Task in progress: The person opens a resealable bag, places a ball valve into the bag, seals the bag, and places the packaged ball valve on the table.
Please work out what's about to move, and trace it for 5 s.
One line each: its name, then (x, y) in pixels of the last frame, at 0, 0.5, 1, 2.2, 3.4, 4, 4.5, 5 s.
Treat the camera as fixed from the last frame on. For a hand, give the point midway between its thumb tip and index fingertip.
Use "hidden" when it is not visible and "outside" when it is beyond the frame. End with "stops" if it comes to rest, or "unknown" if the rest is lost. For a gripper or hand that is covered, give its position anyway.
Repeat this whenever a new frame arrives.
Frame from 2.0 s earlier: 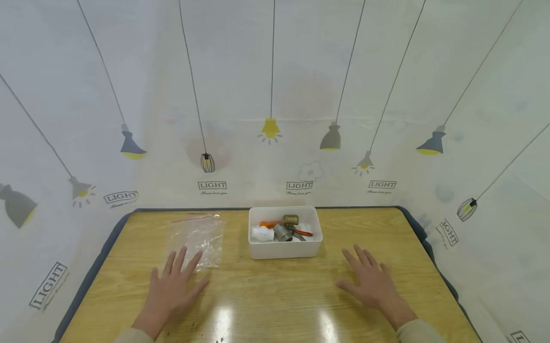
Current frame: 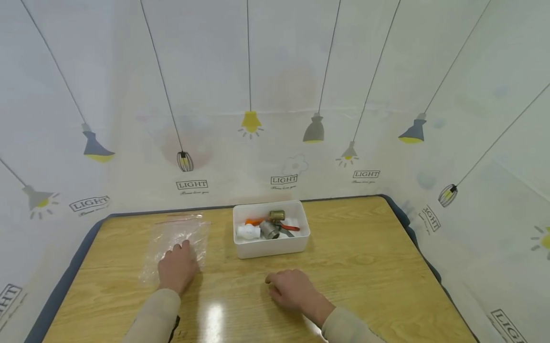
clear resealable bag with red strip: (174, 248) (170, 249) (171, 248) (178, 250) (240, 292) (244, 291) (245, 292) (248, 294)
left hand: (194, 248) (194, 249) (195, 251) (187, 260) (226, 283) (237, 279) (240, 280) (241, 280)
right hand: (270, 281) (270, 283) (273, 283) (269, 282) (262, 277) (265, 273) (267, 273) (266, 268)

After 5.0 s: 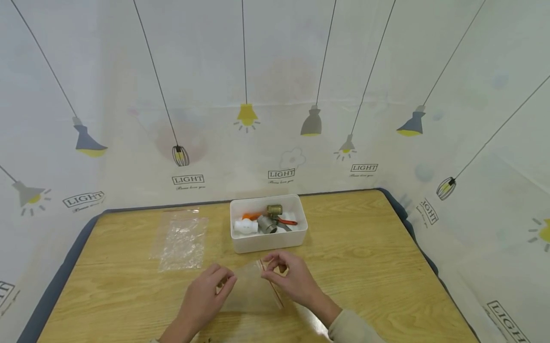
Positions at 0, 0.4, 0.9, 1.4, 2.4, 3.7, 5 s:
left hand: (239, 275) (238, 275) (237, 274) (239, 276) (242, 278) (240, 278) (250, 258)

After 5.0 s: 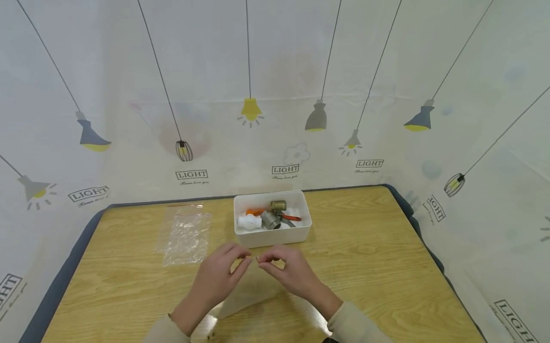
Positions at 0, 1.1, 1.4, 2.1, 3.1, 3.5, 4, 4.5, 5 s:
clear resealable bag with red strip: (246, 291) (239, 290) (239, 291) (240, 294) (239, 296) (240, 304) (260, 306) (256, 306) (264, 306)
left hand: (253, 254) (256, 253) (259, 254) (256, 250) (260, 254) (262, 262) (259, 259) (262, 258) (265, 258)

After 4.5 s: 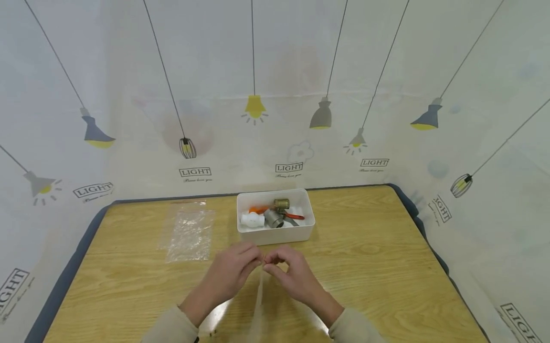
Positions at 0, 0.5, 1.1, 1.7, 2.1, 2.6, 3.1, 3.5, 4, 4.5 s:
clear resealable bag with red strip: (259, 305) (266, 305) (266, 309) (262, 311) (255, 306) (251, 305) (248, 298) (249, 302) (247, 300) (248, 293)
left hand: (265, 257) (268, 257) (268, 271) (266, 264) (266, 260) (265, 258) (264, 255) (264, 262) (263, 256) (255, 251)
right hand: (265, 261) (270, 265) (268, 267) (267, 262) (267, 261) (268, 264) (266, 263) (266, 265) (268, 261) (279, 261)

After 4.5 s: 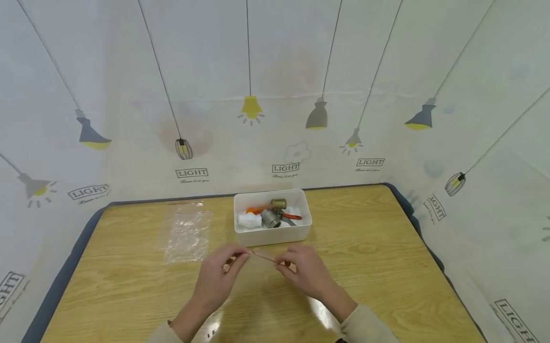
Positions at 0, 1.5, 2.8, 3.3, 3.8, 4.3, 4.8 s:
clear resealable bag with red strip: (246, 293) (224, 295) (220, 289) (220, 289) (217, 289) stops
left hand: (252, 251) (232, 255) (227, 254) (228, 263) (229, 266) stops
right hand: (276, 261) (258, 281) (292, 226) (288, 216) (283, 209) stops

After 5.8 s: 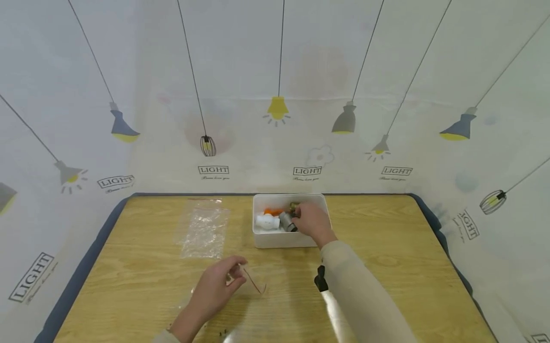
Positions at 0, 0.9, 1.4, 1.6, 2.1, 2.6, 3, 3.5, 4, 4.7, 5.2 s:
clear resealable bag with red strip: (229, 294) (225, 293) (225, 294) (226, 294) (229, 292) (233, 291) (236, 293) (236, 295) (235, 295) (239, 294) (241, 292)
brass ball valve with red handle: (295, 209) (296, 210) (298, 210) (298, 209) (297, 200) (301, 234) (282, 275) (272, 275) (270, 277) (272, 271) (272, 269)
left hand: (248, 267) (246, 267) (246, 267) (247, 267) (248, 266) (250, 267) (256, 268) (261, 269) (260, 269) (266, 268) (264, 262)
right hand: (296, 218) (298, 207) (299, 208) (299, 207) (296, 199) (297, 232) (281, 270) (272, 271) (269, 273) (272, 266) (272, 265)

